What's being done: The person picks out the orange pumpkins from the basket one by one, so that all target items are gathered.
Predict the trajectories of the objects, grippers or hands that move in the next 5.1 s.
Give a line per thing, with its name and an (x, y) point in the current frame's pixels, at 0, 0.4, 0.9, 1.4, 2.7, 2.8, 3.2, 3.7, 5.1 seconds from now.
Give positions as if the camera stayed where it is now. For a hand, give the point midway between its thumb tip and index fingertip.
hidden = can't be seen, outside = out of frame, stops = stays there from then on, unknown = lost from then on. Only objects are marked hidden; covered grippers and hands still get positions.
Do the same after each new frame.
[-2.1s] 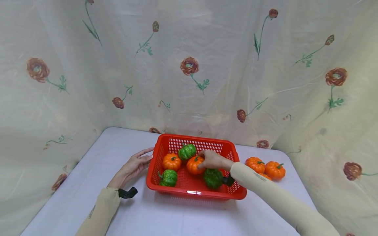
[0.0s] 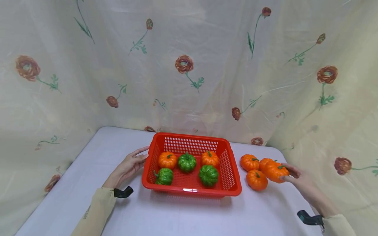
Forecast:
small orange pumpkin: (276, 172) (282, 181) (277, 186) stops
right hand: (277, 165) (283, 174) (280, 179) (280, 178) (242, 152) (237, 151) (224, 150) (214, 152) (213, 156)

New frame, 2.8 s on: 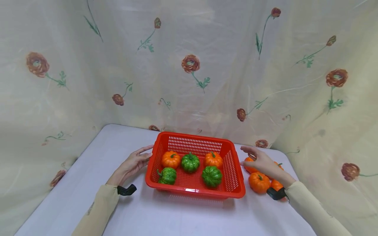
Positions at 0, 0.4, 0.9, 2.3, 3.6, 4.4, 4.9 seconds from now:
small orange pumpkin: (213, 161) (213, 161) (213, 161) (212, 159) (246, 159) (293, 171) (293, 176)
right hand: (242, 153) (228, 151) (217, 153) (217, 157) (248, 154) (293, 166) unknown

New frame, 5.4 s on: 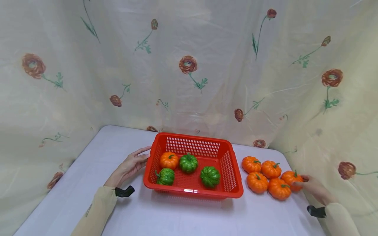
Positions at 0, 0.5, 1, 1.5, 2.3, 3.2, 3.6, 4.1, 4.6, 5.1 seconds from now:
right hand: (293, 175) (293, 174) (281, 157) (247, 144) (191, 149) (176, 155) stops

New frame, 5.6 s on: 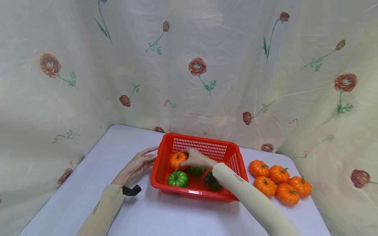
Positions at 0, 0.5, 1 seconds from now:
small orange pumpkin: (179, 161) (189, 160) (206, 164)
right hand: (184, 156) (193, 155) (212, 159)

